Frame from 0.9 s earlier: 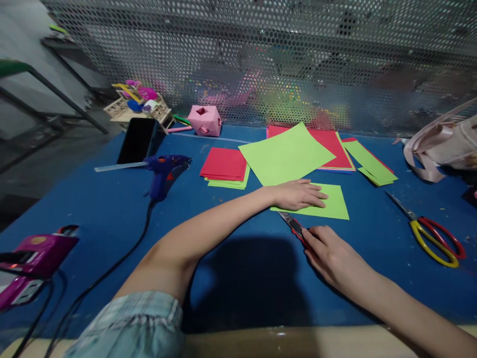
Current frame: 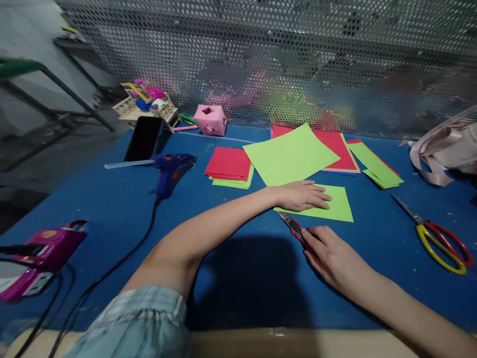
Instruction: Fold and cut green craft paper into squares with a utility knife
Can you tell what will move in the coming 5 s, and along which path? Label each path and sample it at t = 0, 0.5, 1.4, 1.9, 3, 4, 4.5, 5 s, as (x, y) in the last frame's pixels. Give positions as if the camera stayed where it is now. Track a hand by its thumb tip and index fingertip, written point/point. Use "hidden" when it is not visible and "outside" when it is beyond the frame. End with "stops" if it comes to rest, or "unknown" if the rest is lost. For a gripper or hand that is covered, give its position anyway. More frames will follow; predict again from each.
red and black utility knife: (295, 228) (290, 232) (366, 188) (373, 193) stops
green paper half-sheet: (323, 206) (323, 205) (312, 200) (311, 200) (321, 185) (318, 155) (336, 205) (319, 218)
green paper half-sheet: hidden hidden hidden hidden (317, 210) (318, 187) (315, 183) (315, 183)
left hand: (313, 206)/(329, 210) (314, 206)/(329, 210) (293, 187)/(298, 179) (288, 192)/(293, 181) (291, 171)/(290, 160) (284, 153)/(278, 151) (311, 213)/(304, 199) (305, 215)/(306, 213)
right hand: (307, 249)/(296, 232) (307, 253)/(294, 237) (372, 196)/(366, 189) (334, 197)/(331, 189) unknown

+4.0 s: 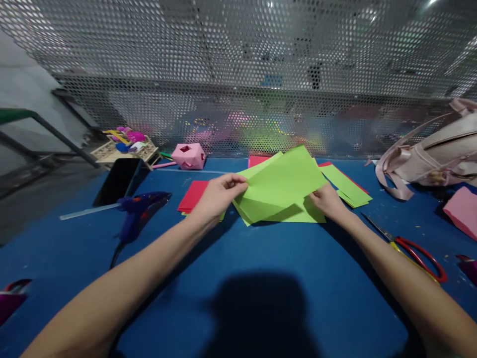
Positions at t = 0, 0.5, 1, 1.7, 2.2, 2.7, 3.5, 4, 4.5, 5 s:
green paper half-sheet: (280, 185) (305, 231) (292, 246) (290, 246) (294, 246) (294, 246) (294, 245) (294, 245) (294, 246) (298, 247)
left hand: (249, 186)/(246, 183) (281, 242)/(276, 227) (277, 245)/(278, 243) (275, 246)/(279, 238) (270, 240)/(278, 237) (269, 243)/(275, 240) (268, 244)/(276, 240) (268, 244)/(276, 241) (272, 244)/(278, 251) (274, 254)/(270, 265)
right hand: (303, 195)/(299, 190) (323, 210)/(313, 205) (316, 262)/(291, 247) (311, 265)/(291, 253) (303, 270)/(298, 269) (307, 273)/(302, 271) (307, 275)/(300, 271) (306, 274)/(300, 271) (309, 276)/(302, 275) (311, 279)/(306, 280)

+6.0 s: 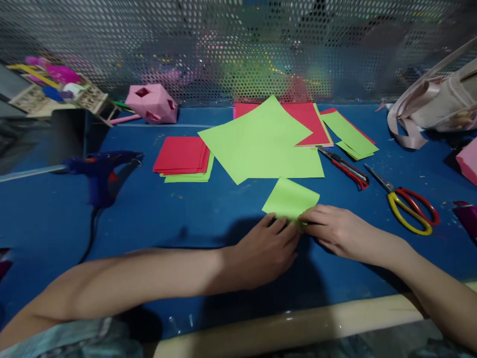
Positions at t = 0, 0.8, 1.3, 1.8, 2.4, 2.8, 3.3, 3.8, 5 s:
left hand: (295, 254)/(299, 233) (310, 275)/(308, 233) (310, 272)/(304, 231) (312, 276)/(304, 233) (311, 290)/(304, 236) (312, 294)/(303, 235) (312, 293)/(303, 236) stops
right hand: (311, 235)/(301, 236) (315, 230)/(302, 236) (315, 228)/(299, 230) (299, 208)/(282, 200) (291, 222)/(272, 200) (281, 214)/(271, 184) (302, 218)/(294, 185) (312, 219)/(306, 190) (317, 216)/(309, 196)

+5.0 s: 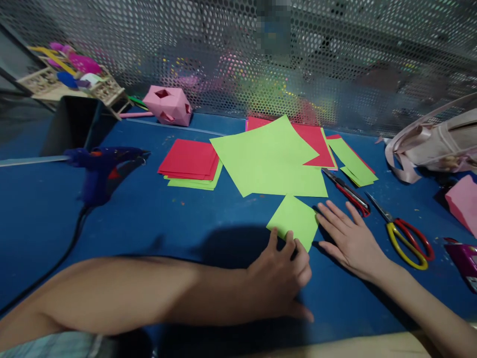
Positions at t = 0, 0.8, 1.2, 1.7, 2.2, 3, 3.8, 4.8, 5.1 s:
red and black utility knife: (348, 192) (348, 192) (348, 192) (348, 192) (348, 192) (348, 192) (353, 187) (330, 191) (327, 191)
green paper half-sheet: (294, 221) (291, 215) (289, 222) (295, 215) (293, 215) (280, 219) (282, 219) (291, 224) (290, 225)
left hand: (312, 322)/(304, 260) (314, 327)/(302, 254) (309, 318)/(302, 255) (309, 292)/(302, 254) (269, 230)/(282, 213) (269, 228)/(280, 198) (266, 226)/(285, 196) (272, 211)/(299, 204) (270, 211)/(292, 210)
right hand: (320, 239)/(313, 217) (288, 242)/(271, 221) (291, 216)/(282, 197) (303, 203)/(299, 192) (299, 219)/(299, 228) (330, 215)/(323, 202) (357, 202)/(355, 187) (313, 213)/(310, 203) (310, 213)/(304, 202)

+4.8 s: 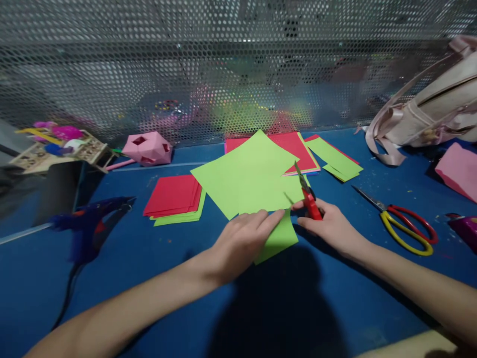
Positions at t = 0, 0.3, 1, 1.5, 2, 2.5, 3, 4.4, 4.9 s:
red and black utility knife: (308, 195) (304, 195) (315, 210) (306, 218) (314, 230) (314, 233) (315, 235) (315, 244) (311, 245)
green paper half-sheet: (277, 237) (277, 238) (267, 225) (267, 225) (267, 227) (272, 232) stops
left hand: (257, 228)/(282, 214) (256, 228)/(278, 221) (258, 213)/(265, 214) (258, 212)/(261, 212) (258, 214)/(262, 209) (268, 231)/(281, 226) (274, 239)/(285, 232) (274, 238)/(282, 229) (273, 237)/(283, 229)
right hand: (296, 221)/(294, 211) (293, 221)/(288, 211) (327, 219)/(315, 206) (321, 221)/(308, 210) (328, 237)/(314, 227) (331, 241)/(315, 231) (333, 246)/(315, 233) (333, 255)/(316, 240) (332, 258)/(314, 243)

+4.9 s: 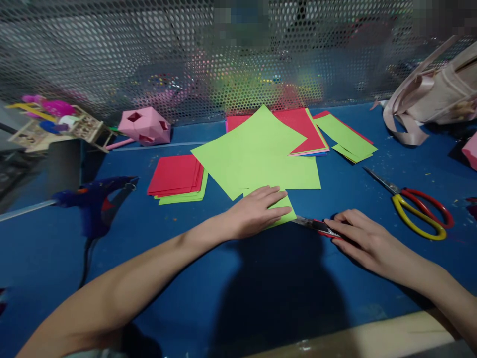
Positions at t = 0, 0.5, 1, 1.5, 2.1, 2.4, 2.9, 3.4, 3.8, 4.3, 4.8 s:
red and black utility knife: (317, 227) (315, 229) (314, 230) (310, 232) (308, 233) (306, 234) (303, 234) (299, 236) (295, 237) (292, 238) (289, 239)
right hand: (338, 240)/(320, 225) (337, 245)/(318, 229) (334, 247)/(317, 233) (330, 247)/(314, 233) (328, 249)/(308, 233) (328, 250)/(308, 234) (324, 250)/(306, 237) (320, 251)/(302, 236) (317, 252)/(299, 237) (312, 254)/(294, 238) (308, 254)/(291, 238)

